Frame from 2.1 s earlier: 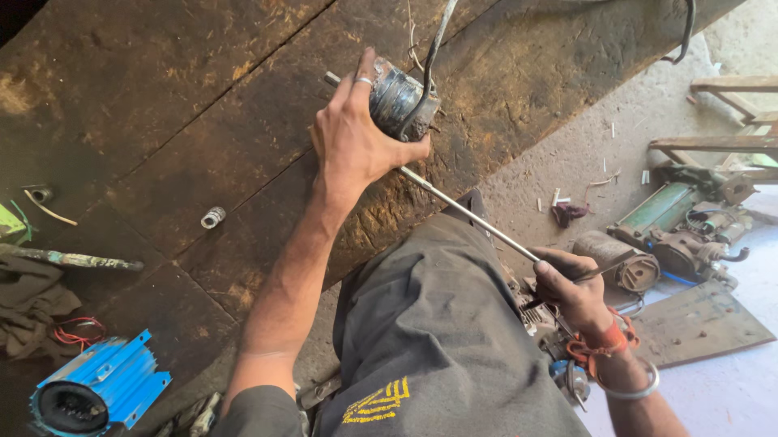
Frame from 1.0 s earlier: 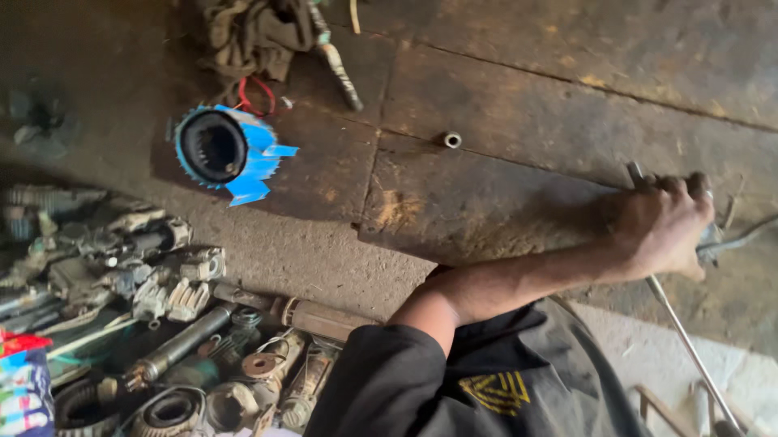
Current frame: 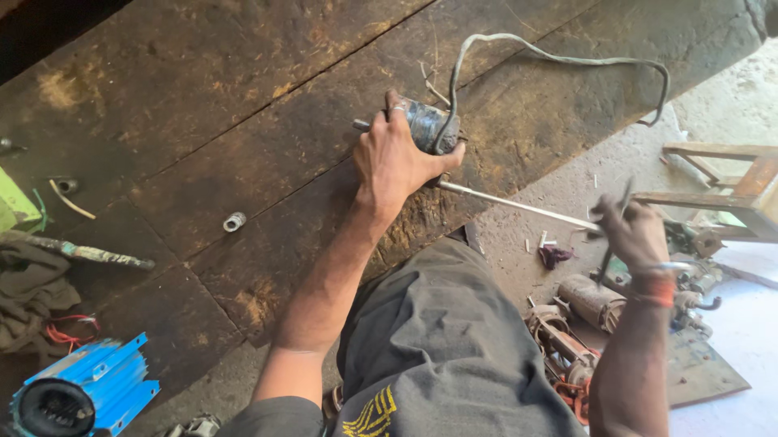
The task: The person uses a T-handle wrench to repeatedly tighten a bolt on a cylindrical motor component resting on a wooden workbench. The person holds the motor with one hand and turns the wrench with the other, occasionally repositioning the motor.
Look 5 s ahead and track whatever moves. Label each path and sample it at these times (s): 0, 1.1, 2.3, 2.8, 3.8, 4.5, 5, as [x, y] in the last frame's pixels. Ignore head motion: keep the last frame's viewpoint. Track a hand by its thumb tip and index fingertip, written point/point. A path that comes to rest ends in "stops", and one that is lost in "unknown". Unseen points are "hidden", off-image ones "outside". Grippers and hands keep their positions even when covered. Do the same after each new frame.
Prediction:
T-handle socket wrench: [523, 206] [537, 209] [546, 204] [548, 203] [510, 223] [505, 231] [526, 237]
left hand: [460, 150]/[384, 91] [455, 154]/[383, 92] [463, 148]/[386, 88] [463, 153]/[389, 89] [456, 157]/[386, 87] [450, 161]/[387, 89] [424, 185]/[382, 82]
right hand: [625, 194]/[601, 203] [695, 203]/[672, 196] [672, 231]/[665, 219] [688, 182]/[665, 172] [580, 267]/[555, 220] [528, 253]/[520, 257] [523, 251]/[511, 254]

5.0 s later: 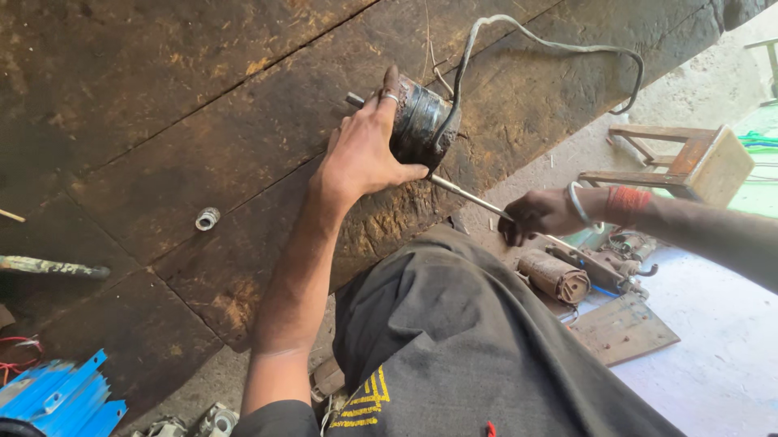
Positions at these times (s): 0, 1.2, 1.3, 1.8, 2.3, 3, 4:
cylindrical motor with grey cable: [417, 123] [418, 126] [418, 122] [433, 114] [428, 124] [429, 127] [424, 121]
T-handle socket wrench: [517, 221] [511, 210] [507, 211] [511, 207] [496, 210] [510, 200] [515, 198]
left hand: [426, 173]/[379, 59] [430, 173]/[383, 92] [432, 168]/[379, 104] [442, 171]/[386, 105] [458, 162]/[381, 96] [462, 170]/[377, 114] [455, 162]/[376, 106]
right hand: [514, 235]/[501, 238] [504, 231]/[498, 225] [513, 229]/[499, 228] [502, 219]/[513, 205] [543, 208]/[557, 221] [620, 244]/[617, 236] [562, 191]/[559, 213]

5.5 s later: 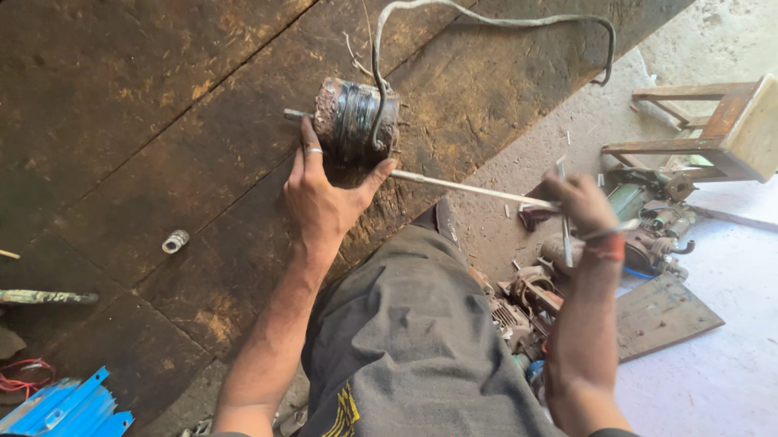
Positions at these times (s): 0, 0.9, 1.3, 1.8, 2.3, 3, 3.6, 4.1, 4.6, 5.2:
cylindrical motor with grey cable: [356, 123] [350, 122] [354, 122] [350, 126] [343, 121] [350, 122] [352, 120] [355, 125] [356, 123] [359, 106]
T-handle socket wrench: [480, 191] [515, 171] [491, 194] [499, 170] [512, 169] [507, 165] [493, 178] [498, 171] [483, 178] [506, 161]
left hand: [392, 168]/[300, 117] [392, 168]/[299, 123] [391, 170]/[301, 119] [389, 168]/[296, 124] [384, 167]/[292, 122] [390, 167]/[299, 123] [389, 166]/[299, 120] [392, 161]/[301, 119] [392, 162]/[305, 120] [398, 150]/[308, 112]
right hand: [563, 156]/[543, 176] [663, 147]/[647, 134] [582, 156]/[576, 171] [618, 199]/[620, 186] [682, 154]/[636, 140] [654, 131]/[625, 118] [602, 149]/[597, 168] [655, 190]/[641, 164] [555, 157]/[551, 164] [654, 165]/[645, 147]

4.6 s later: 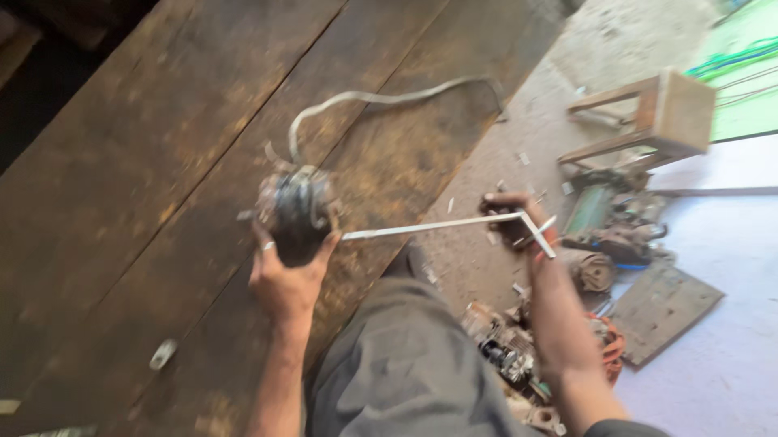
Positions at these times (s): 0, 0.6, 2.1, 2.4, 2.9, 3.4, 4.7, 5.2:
cylindrical motor with grey cable: [298, 210] [297, 196] stops
T-handle socket wrench: [435, 226] [448, 207] [457, 203] [445, 199] [436, 219] [443, 212] stops
left hand: [336, 235]/[254, 218] [338, 224]/[255, 211] [350, 203]/[253, 201] [345, 197]/[248, 202] [348, 204]/[254, 199] [345, 200]/[253, 197] stops
right hand: [490, 193]/[488, 199] [565, 183]/[556, 169] [580, 146]/[556, 163] [587, 195]/[563, 173] [487, 179]/[497, 188] [524, 140]/[514, 159] [492, 164]/[503, 177] [574, 167]/[582, 167]

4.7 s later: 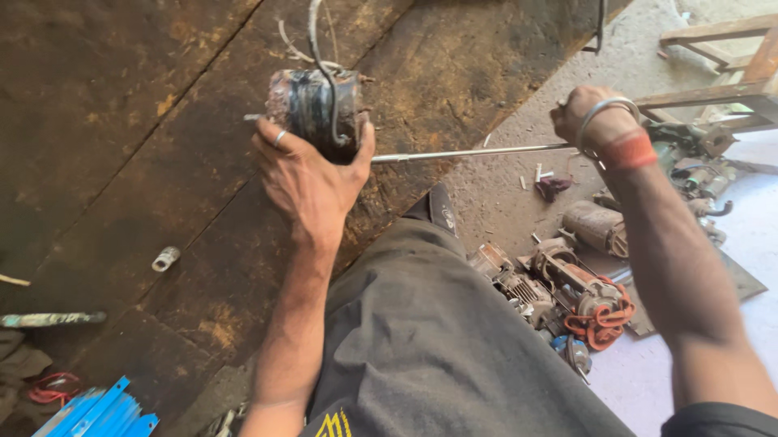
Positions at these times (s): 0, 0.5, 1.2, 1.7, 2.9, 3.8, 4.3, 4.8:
cylindrical motor with grey cable: [315, 110] [317, 113] [322, 111] [324, 112] [327, 116] [333, 119] stops
T-handle socket wrench: [484, 152] [491, 151] [481, 170] [498, 133] [554, 133] [518, 124] [573, 114] [571, 146]
left hand: [367, 131]/[260, 118] [370, 130]/[261, 119] [375, 134]/[264, 113] [382, 146]/[263, 120] [384, 152]/[277, 124] [377, 161]/[279, 124] [379, 158]/[280, 129] [375, 162]/[275, 136]
right hand: [562, 103]/[572, 122] [676, 123]/[683, 122] [558, 123]/[557, 139] [666, 141]/[650, 117] [762, 105]/[721, 118] [657, 71]/outside outside/[769, 88] [758, 141]/[683, 154]

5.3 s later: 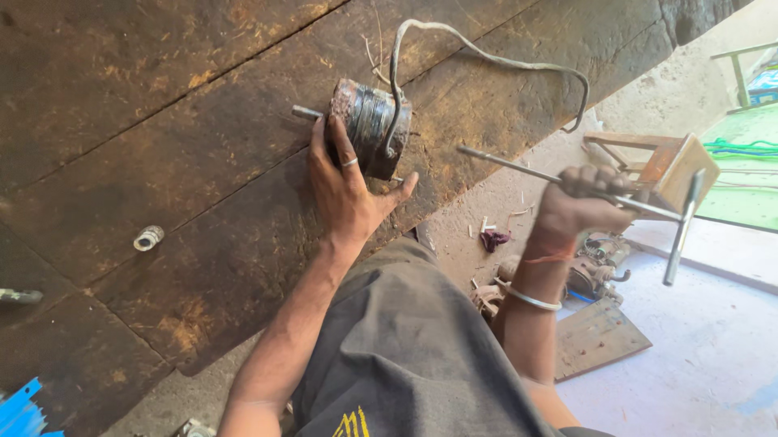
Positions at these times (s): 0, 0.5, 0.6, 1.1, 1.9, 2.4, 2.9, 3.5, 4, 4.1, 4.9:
cylindrical motor with grey cable: [368, 127] [364, 125] [364, 125] [364, 125] [364, 125] [364, 125] [364, 125] [374, 122] [366, 121] [370, 120] [373, 109]
T-handle socket wrench: [569, 183] [562, 228] [556, 234] [529, 247] [508, 200] [503, 202] [500, 201] [501, 199] [587, 222] [571, 206] [517, 76]
left hand: [415, 175]/[337, 118] [503, 260]/[497, 207] [520, 258]/[522, 228] [568, 295]/[564, 269] [427, 190]/[433, 186] [421, 188]/[429, 184] [386, 194]/[379, 190] [410, 162]/[359, 106] [424, 161]/[354, 91] [428, 165]/[360, 91] [434, 175]/[428, 178]
right hand: [641, 195]/[613, 191] [604, 212]/[608, 221] [591, 212]/[597, 222] [545, 229]/[545, 233] [541, 212]/[545, 200] [533, 214]/[540, 201] [541, 204]/[534, 208] [538, 197]/[533, 202] [636, 217]/[627, 221] [612, 210]/[607, 216] [506, 91]/[499, 88]

